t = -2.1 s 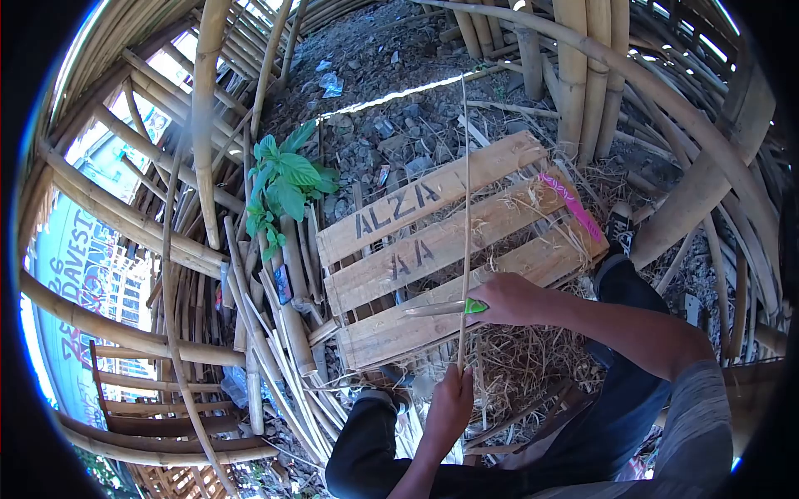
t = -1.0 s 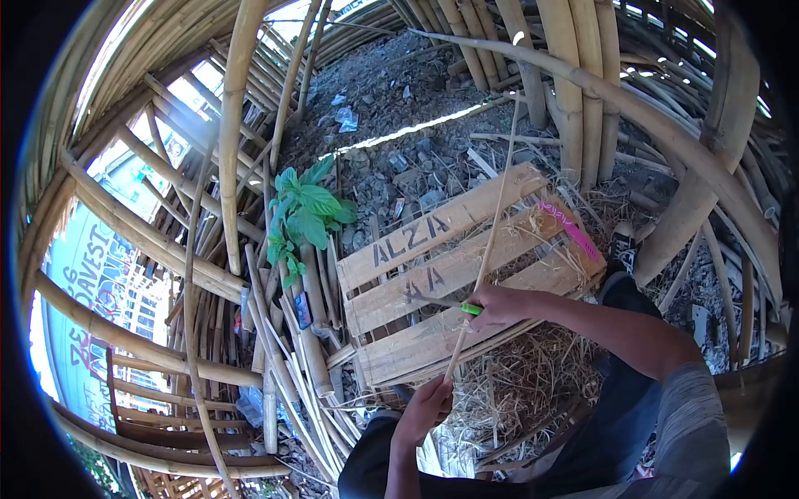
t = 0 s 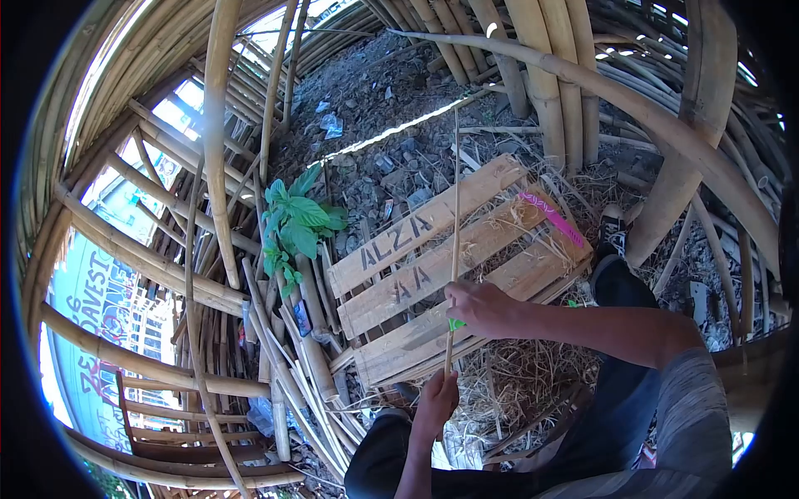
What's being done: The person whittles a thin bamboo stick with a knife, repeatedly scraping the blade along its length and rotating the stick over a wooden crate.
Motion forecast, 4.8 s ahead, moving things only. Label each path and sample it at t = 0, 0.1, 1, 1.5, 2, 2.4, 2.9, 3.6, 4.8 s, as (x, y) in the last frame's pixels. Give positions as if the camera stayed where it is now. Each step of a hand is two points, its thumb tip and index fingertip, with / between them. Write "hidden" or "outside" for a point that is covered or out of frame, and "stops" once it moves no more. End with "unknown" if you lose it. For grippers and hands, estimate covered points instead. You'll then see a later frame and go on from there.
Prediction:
thin bamboo stick: (456, 247) (457, 248) (467, 241) (458, 239) (460, 245) (463, 237) (463, 236) (469, 237) (471, 235)
green-handled knife: (454, 324) (454, 322) (453, 314) (452, 311) (456, 309) (461, 311) (463, 316) (460, 316) (466, 309)
left hand: (452, 373)/(453, 387) (452, 373)/(453, 387) (453, 367)/(456, 382) (456, 366)/(460, 382) (459, 364)/(461, 380) (456, 363)/(459, 379) (456, 365)/(459, 379) (456, 365)/(457, 377) (461, 363)/(465, 376)
right hand: (464, 322)/(461, 315) (462, 318)/(456, 311) (473, 315)/(466, 306) (465, 317)/(464, 310) (469, 308)/(469, 306) (475, 308)/(475, 304) (469, 318)/(474, 307) (473, 314)/(472, 299) (480, 306)/(479, 299)

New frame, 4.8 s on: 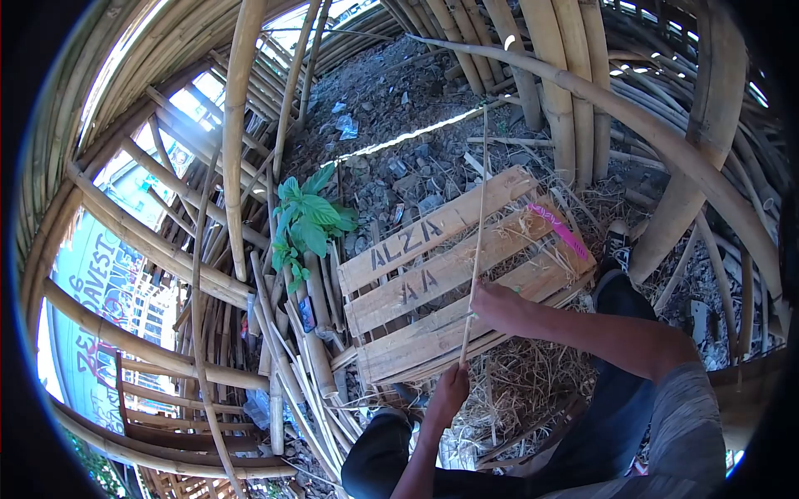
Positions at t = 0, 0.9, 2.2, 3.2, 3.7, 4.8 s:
thin bamboo stick: (479, 242) (478, 247) (311, 269) (354, 220) (396, 233) (418, 225)
green-handled knife: (471, 313) (475, 310) (542, 221) (493, 256) (458, 319) (455, 297)
left hand: (462, 365)/(466, 379) (461, 370)/(461, 380) (358, 379)/(368, 393) (414, 355)/(422, 369) (443, 373)/(449, 380) (446, 370)/(447, 377)
right hand: (484, 312)/(484, 305) (483, 310)/(483, 304) (541, 213)/(533, 202) (504, 272)/(518, 262) (468, 332)/(478, 329) (467, 307)/(476, 305)

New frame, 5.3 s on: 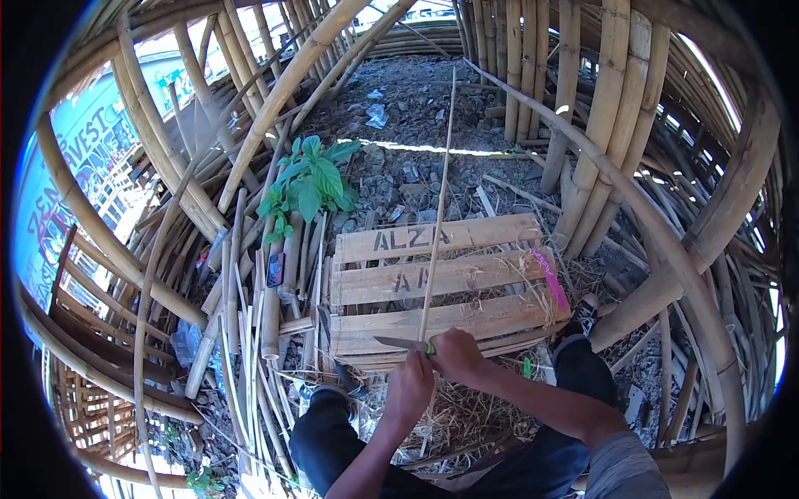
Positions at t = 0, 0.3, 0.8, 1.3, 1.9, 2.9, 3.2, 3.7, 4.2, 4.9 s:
thin bamboo stick: (439, 218) (451, 226) (445, 228) (441, 225) (442, 232) (461, 254) (461, 252) (459, 235) (462, 236) (452, 234)
green-handled knife: (415, 346) (416, 345) (443, 310) (440, 319) (435, 316) (461, 289) (449, 304) (437, 331) (448, 307) (423, 355)
left hand: (426, 355)/(421, 363) (431, 357)/(424, 365) (429, 354)/(425, 366) (423, 357)/(422, 372) (422, 356)/(422, 373) (441, 352)/(448, 362) (435, 357)/(438, 370) (438, 366)/(431, 371) stops
right hand: (433, 344)/(443, 346) (436, 343)/(444, 344) (448, 325)/(455, 326) (450, 325)/(457, 326) (447, 326)/(455, 329) (445, 308)/(450, 315) (450, 322)/(458, 326) (447, 342)/(455, 338) (450, 328)/(460, 329) (447, 339)/(456, 339)

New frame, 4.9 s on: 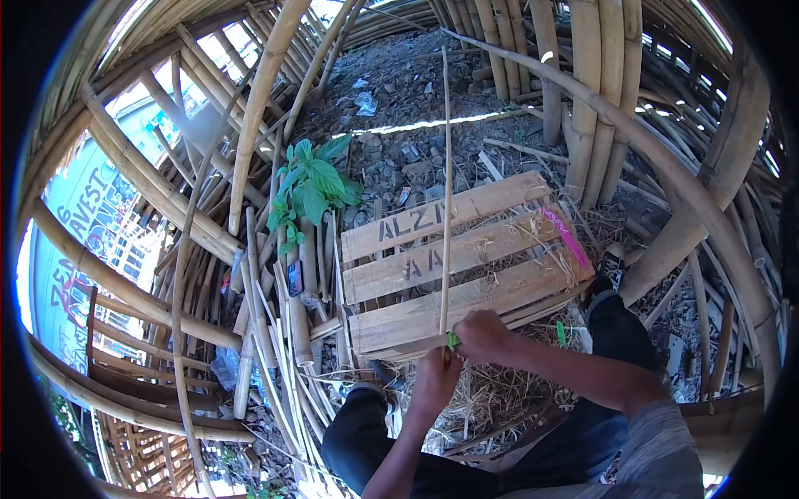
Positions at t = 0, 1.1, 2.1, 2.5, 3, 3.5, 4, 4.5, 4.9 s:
thin bamboo stick: (447, 212) (486, 218) (474, 221) (474, 219) (463, 212) (460, 214) (504, 233) (490, 211) (471, 205)
green-handled knife: (442, 341) (518, 223) (463, 289) (475, 292) (464, 287) (468, 290) (513, 208) (507, 239) (461, 331)
left hand: (456, 357)/(447, 360) (479, 372)/(467, 375) (479, 367)/(458, 370) (479, 375)/(458, 378) (476, 373)/(453, 375) (473, 374)/(452, 378) (495, 393)/(476, 394) (473, 356)/(478, 372) (454, 349)/(455, 365)
right hand: (465, 320)/(474, 319) (521, 241)/(534, 247) (482, 307)/(489, 302) (491, 294)/(502, 292) (483, 301)/(492, 296) (489, 290)/(498, 286) (521, 231)/(528, 234) (518, 250)/(532, 252) (475, 332)/(488, 322)

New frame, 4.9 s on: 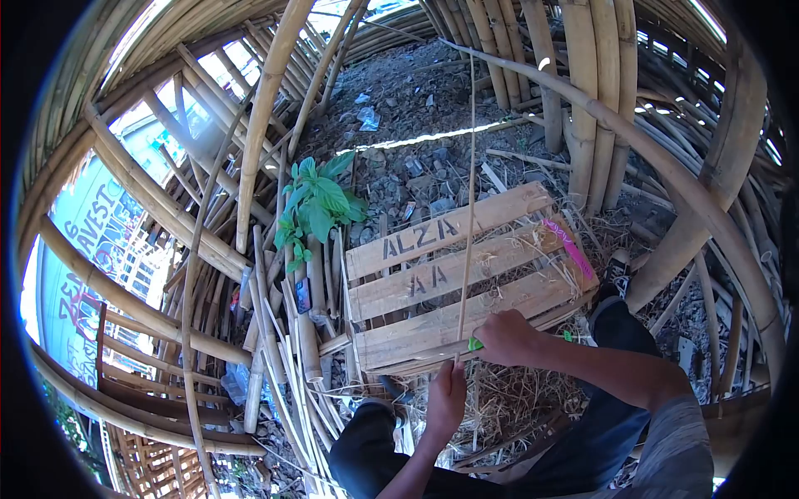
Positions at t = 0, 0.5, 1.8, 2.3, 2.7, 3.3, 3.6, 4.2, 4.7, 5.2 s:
thin bamboo stick: (471, 222) (465, 217) (451, 217) (465, 227) (463, 221) (522, 237) (500, 225) (479, 235) (482, 236) (486, 238)
green-handled knife: (464, 347) (468, 318) (455, 332) (466, 297) (450, 327) (546, 209) (543, 221) (504, 252) (496, 257) (486, 268)
left hand: (458, 365)/(458, 381) (457, 369)/(460, 387) (448, 371)/(447, 384) (452, 373)/(450, 386) (449, 371)/(451, 389) (477, 392)/(476, 408) (472, 382)/(470, 399) (470, 378)/(466, 392) unknown
right hand: (479, 347)/(491, 337) (485, 320)/(499, 317) (476, 325)/(488, 323) (484, 309)/(494, 308) (474, 328)/(483, 327) (549, 222)/(557, 226) (533, 228)/(545, 247) (497, 272)/(504, 272) (493, 281)/(500, 275) (488, 285)/(497, 277)

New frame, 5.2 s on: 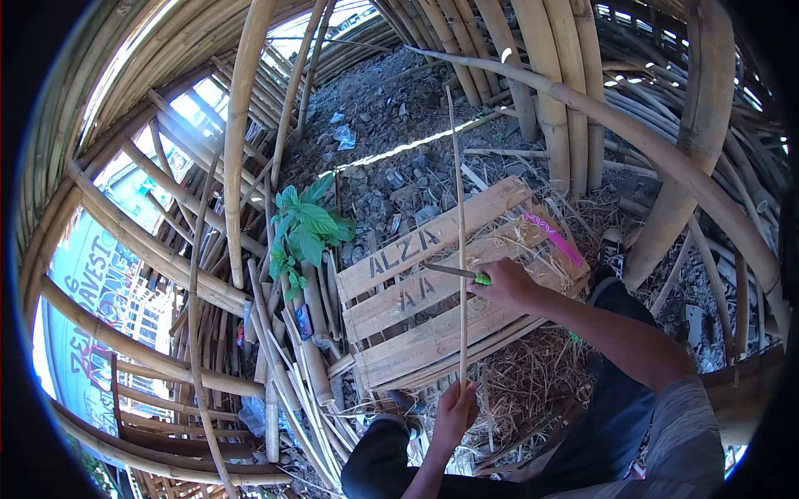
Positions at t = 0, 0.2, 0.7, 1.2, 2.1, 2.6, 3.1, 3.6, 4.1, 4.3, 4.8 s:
thin bamboo stick: (462, 245) (467, 245) (446, 240) (448, 229) (462, 242) (469, 240) (450, 252) (474, 239) (461, 245) (459, 242) (458, 266)
green-handled knife: (467, 274) (468, 272) (486, 262) (468, 264) (472, 262) (478, 247) (493, 235) (488, 252) (476, 262) (479, 266) (469, 303)
left hand: (472, 384)/(467, 397) (470, 384)/(465, 398) (464, 380)/(460, 394) (472, 381)/(468, 392) (477, 380)/(473, 393) (474, 379)/(472, 393) (470, 377)/(465, 390) (484, 380)/(479, 394) (476, 378)/(470, 392) (475, 378)/(468, 392) (458, 374)/(463, 389)
right hand: (471, 291)/(481, 281) (476, 290)/(482, 284) (487, 287)/(488, 281) (470, 283)/(483, 281) (475, 283)/(485, 278) (475, 279)/(475, 281) (502, 250)/(505, 247) (478, 269)/(483, 270) (472, 285)/(479, 285) (466, 291)/(479, 291) (465, 317)/(476, 319)

